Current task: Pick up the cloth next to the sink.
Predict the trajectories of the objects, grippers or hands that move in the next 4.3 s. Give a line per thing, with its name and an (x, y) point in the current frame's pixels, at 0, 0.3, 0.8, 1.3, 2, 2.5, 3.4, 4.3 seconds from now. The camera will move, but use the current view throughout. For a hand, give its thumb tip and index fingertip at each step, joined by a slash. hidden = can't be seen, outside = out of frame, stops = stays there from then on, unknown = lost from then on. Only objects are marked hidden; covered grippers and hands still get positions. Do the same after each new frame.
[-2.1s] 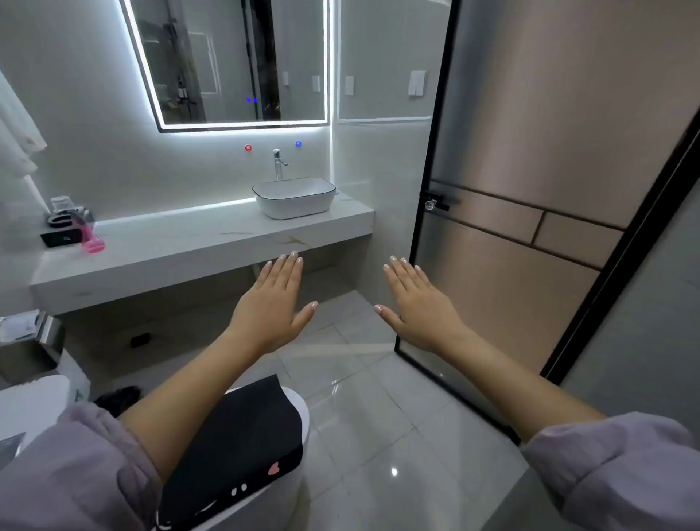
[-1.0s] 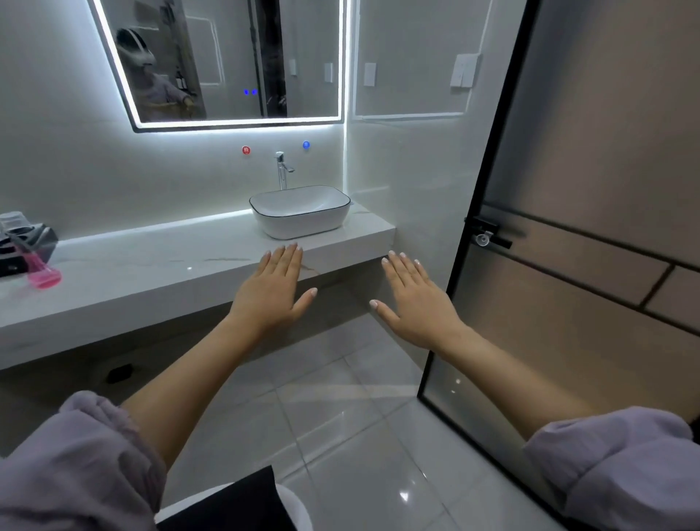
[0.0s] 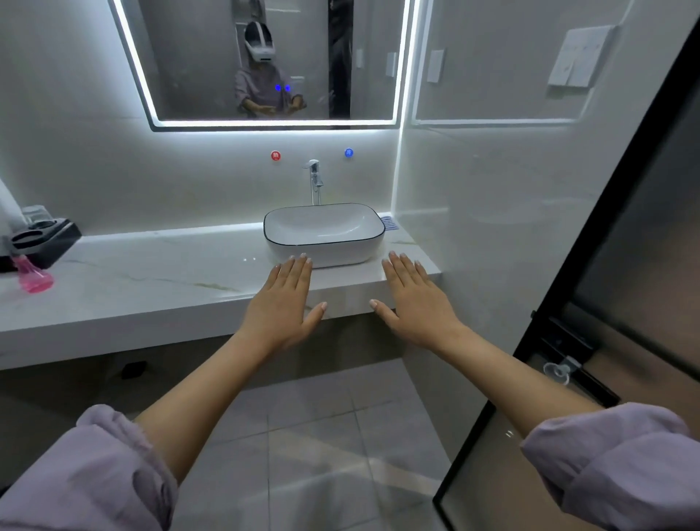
left hand: (325, 297)/(308, 253) (331, 274)/(314, 236) (322, 219)/(310, 191) (318, 194)/(308, 173) (332, 174)/(319, 159) (335, 173)/(325, 158) (362, 181)/(354, 169) (375, 210)/(366, 207)
right hand: (372, 297)/(387, 254) (373, 273)/(384, 237) (354, 219)/(364, 194) (348, 196)/(356, 177) (352, 176)/(354, 160) (353, 175)/(357, 160) (380, 184)/(388, 174) (385, 214)/(394, 212)

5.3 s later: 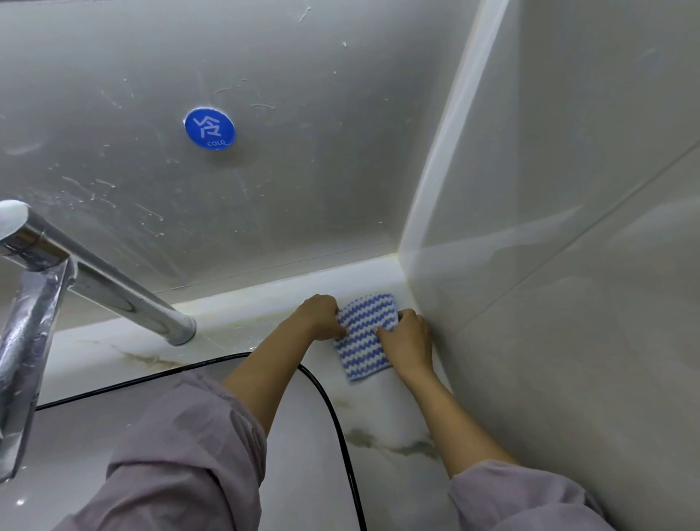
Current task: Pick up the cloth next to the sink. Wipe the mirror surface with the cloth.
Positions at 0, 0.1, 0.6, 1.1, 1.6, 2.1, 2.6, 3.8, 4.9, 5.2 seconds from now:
blue and white zigzag striped cloth: (366, 336) (367, 335) (373, 311) (364, 289) (317, 341) (223, 442) (152, 426) hidden hidden hidden
left hand: (346, 330)/(333, 324) (347, 331)/(333, 324) (354, 305)/(345, 300) (333, 284)/(337, 275) (233, 402)/(244, 364) outside outside unknown
right hand: (377, 326)/(391, 325) (378, 326)/(390, 329) (384, 312)/(387, 311) (379, 286)/(376, 288) (315, 408)/(299, 375) outside unknown

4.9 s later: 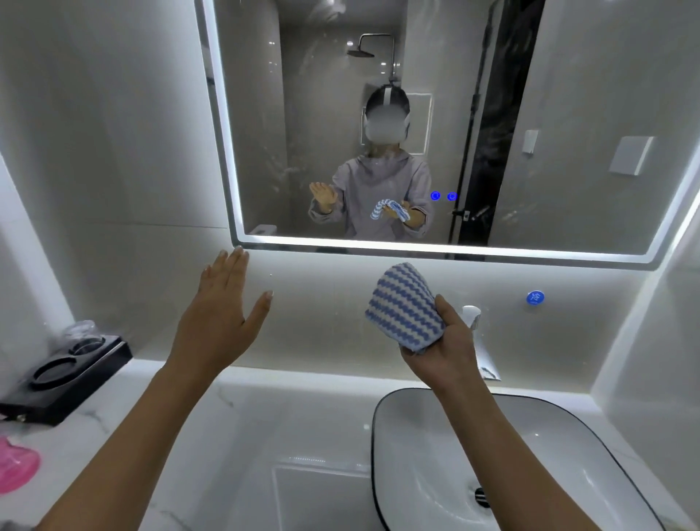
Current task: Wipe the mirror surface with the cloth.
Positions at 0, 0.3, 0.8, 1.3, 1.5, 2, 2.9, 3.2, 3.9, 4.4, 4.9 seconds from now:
blue and white zigzag striped cloth: (405, 308) (335, 287) (310, 262) (333, 229) (338, 228) (326, 156) (313, 169) (312, 210) (348, 200) (345, 199) (304, 196)
left hand: (270, 293)/(244, 248) (222, 267)/(208, 225) (209, 245)/(204, 213) (242, 206)/(229, 172) (255, 196)/(235, 158) (268, 220)/(243, 167) (266, 212)/(244, 166) (255, 191)/(245, 168) (265, 202)/(245, 167) (270, 222)/(244, 169) (270, 221)/(246, 169)
right hand: (432, 295)/(408, 292) (361, 278)/(336, 273) (332, 256)/(312, 245) (350, 222)/(335, 213) (348, 218)/(338, 214) (319, 152)/(323, 149) (286, 199)/(297, 166) (287, 243)/(294, 207) (330, 221)/(333, 197) (319, 222)/(331, 193) (282, 221)/(286, 195)

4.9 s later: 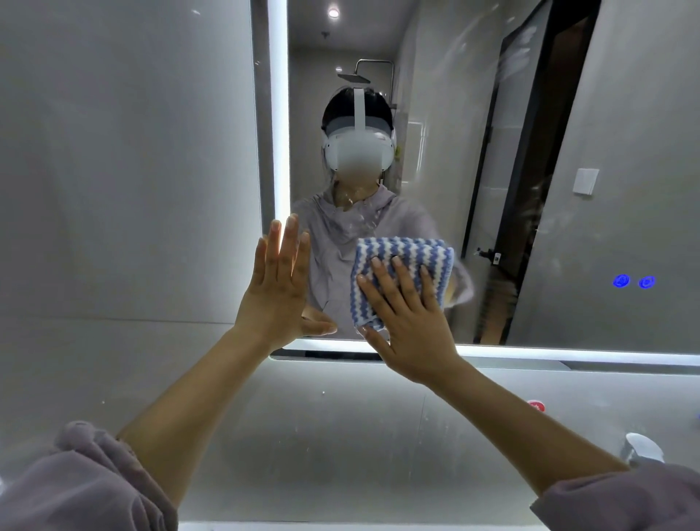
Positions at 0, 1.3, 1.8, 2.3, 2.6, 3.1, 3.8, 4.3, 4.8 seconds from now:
blue and white zigzag striped cloth: (400, 277) (380, 269) (375, 157) (381, 238) (386, 234) (467, 158) (396, 238) (437, 162) (360, 167)
right hand: (364, 319)/(367, 273) (352, 305)/(344, 262) (338, 197)/(334, 146) (354, 276)/(345, 232) (365, 270)/(350, 230) (416, 190)/(431, 142) (371, 275)/(358, 233) (384, 194)/(398, 145) (334, 208)/(318, 164)

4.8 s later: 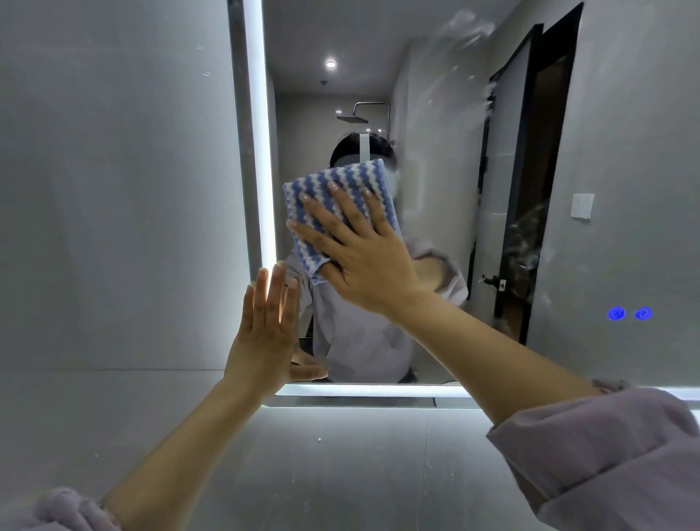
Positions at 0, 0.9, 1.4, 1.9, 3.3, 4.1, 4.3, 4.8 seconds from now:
blue and white zigzag striped cloth: (341, 214) (354, 182) (392, 177) (492, 177) (480, 221) (545, 279) (574, 287) (460, 303)
right hand: (318, 254)/(301, 213) (317, 217)/(312, 171) (354, 209)/(356, 163) (443, 203)/(464, 153) (422, 249)/(446, 202) (503, 313)/(505, 270) (533, 308)/(542, 267) (420, 336)/(421, 293)

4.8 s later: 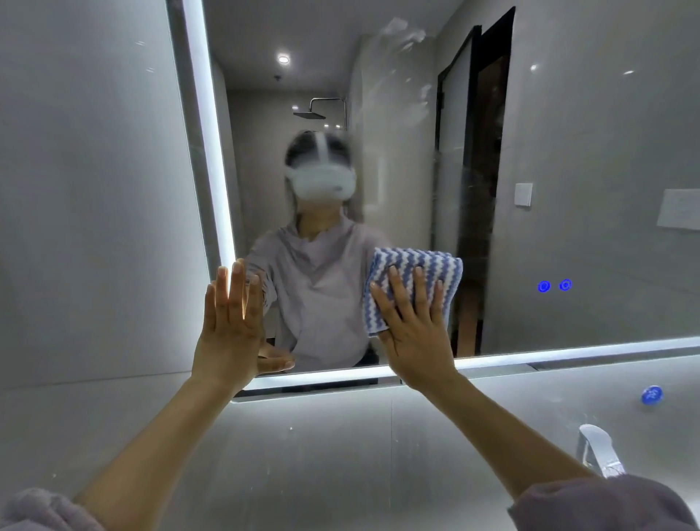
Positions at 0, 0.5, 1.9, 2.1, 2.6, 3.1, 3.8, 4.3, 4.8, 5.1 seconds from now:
blue and white zigzag striped cloth: (412, 287) (496, 273) (525, 330) (523, 330) (412, 323) (494, 286) (347, 218) (449, 205) (559, 211) (533, 219)
left hand: (291, 365)/(253, 276) (294, 364)/(254, 274) (298, 365)/(254, 278) (304, 359)/(252, 276) (304, 352)/(252, 275) stops
right hand: (378, 320)/(377, 280) (462, 297)/(467, 263) (499, 354)/(507, 318) (488, 351)/(504, 315) (380, 356)/(379, 316) (456, 312)/(470, 275) (315, 248)/(313, 204) (413, 235)/(414, 193) (529, 224)/(542, 194) (494, 233)/(515, 199)

